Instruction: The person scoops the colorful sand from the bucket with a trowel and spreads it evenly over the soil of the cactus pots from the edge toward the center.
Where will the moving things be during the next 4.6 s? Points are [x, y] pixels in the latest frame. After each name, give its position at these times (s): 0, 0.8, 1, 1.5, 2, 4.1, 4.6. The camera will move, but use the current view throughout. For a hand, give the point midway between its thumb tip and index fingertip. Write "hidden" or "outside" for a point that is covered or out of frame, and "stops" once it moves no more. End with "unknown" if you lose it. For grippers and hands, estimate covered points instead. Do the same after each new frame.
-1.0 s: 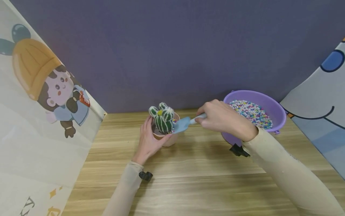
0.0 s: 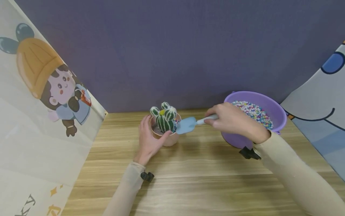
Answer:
light blue trowel: [197, 122] [214, 123] [217, 122] [238, 116] [257, 113] hidden hidden
left hand: [161, 123] [166, 128] [173, 134] [184, 134] [197, 131] [238, 120] [239, 120]
right hand: [206, 121] [226, 121] [231, 120] [255, 115] [276, 112] unknown

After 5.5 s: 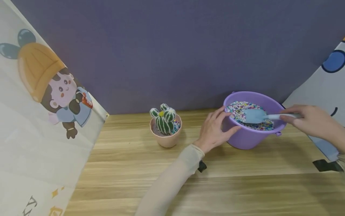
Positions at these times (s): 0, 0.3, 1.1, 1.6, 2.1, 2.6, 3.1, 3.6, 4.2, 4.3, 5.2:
light blue trowel: [268, 117] [271, 116] [269, 115] [262, 118] [254, 120] [248, 122] [239, 125] [227, 127] [216, 129] [215, 129] [200, 131]
left hand: [238, 121] [238, 120] [236, 120] [227, 122] [216, 127] [207, 132] [199, 138] [186, 140] [166, 140] [164, 139] [159, 129]
right hand: [287, 115] [295, 115] [293, 114] [281, 118] [271, 120] [265, 123] [257, 124] [245, 127] [231, 128] [229, 128] [212, 129]

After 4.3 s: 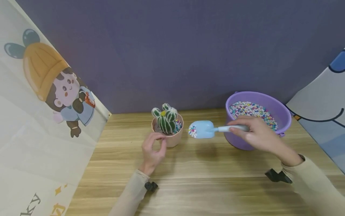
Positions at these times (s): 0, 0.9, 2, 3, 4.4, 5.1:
light blue trowel: [217, 129] [201, 131] [196, 127] [198, 126] [199, 124] [201, 122]
left hand: [166, 139] [161, 128] [167, 128] [168, 126] [169, 125] [171, 127]
right hand: [231, 129] [213, 129] [206, 124] [207, 124] [206, 122] [209, 120]

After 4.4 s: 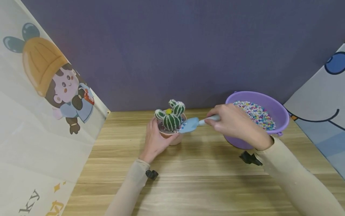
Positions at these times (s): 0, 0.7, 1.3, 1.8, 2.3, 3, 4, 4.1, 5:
light blue trowel: [199, 122] [202, 121] [207, 123] [216, 122] [236, 119] [267, 114] [275, 114] [270, 115] [266, 114]
left hand: [169, 124] [171, 125] [167, 122] [168, 122] [192, 131] [229, 126] [241, 116] stops
right hand: [207, 121] [210, 118] [217, 123] [229, 122] [252, 119] [286, 114] [296, 111] [289, 113] [284, 114]

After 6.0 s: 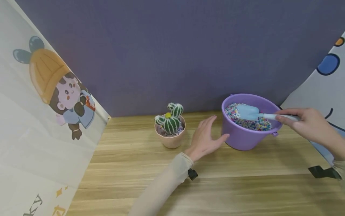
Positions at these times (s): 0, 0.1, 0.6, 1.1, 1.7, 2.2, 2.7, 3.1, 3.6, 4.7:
light blue trowel: [262, 115] [261, 115] [254, 119] [245, 122] [236, 125] [227, 126] [219, 128] [214, 128] [205, 129] [197, 129]
left hand: [225, 124] [221, 126] [210, 128] [203, 131] [186, 133] [173, 134] [161, 131] [162, 127] [165, 128] [167, 129]
right hand: [280, 115] [279, 115] [272, 118] [262, 122] [253, 125] [244, 126] [235, 127] [228, 128] [218, 128] [206, 128]

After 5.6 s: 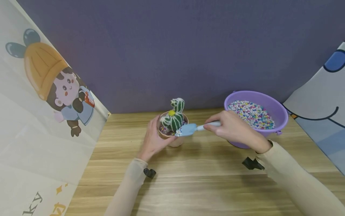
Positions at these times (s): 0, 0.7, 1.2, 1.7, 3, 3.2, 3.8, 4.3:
light blue trowel: [198, 128] [196, 127] [192, 127] [198, 127] [214, 118] [221, 117] [241, 112] [258, 111]
left hand: [170, 126] [169, 126] [170, 126] [170, 126] [165, 122] [163, 121] [184, 121] [212, 121]
right hand: [206, 127] [204, 127] [197, 126] [206, 126] [228, 117] [236, 115] [262, 111] [277, 111]

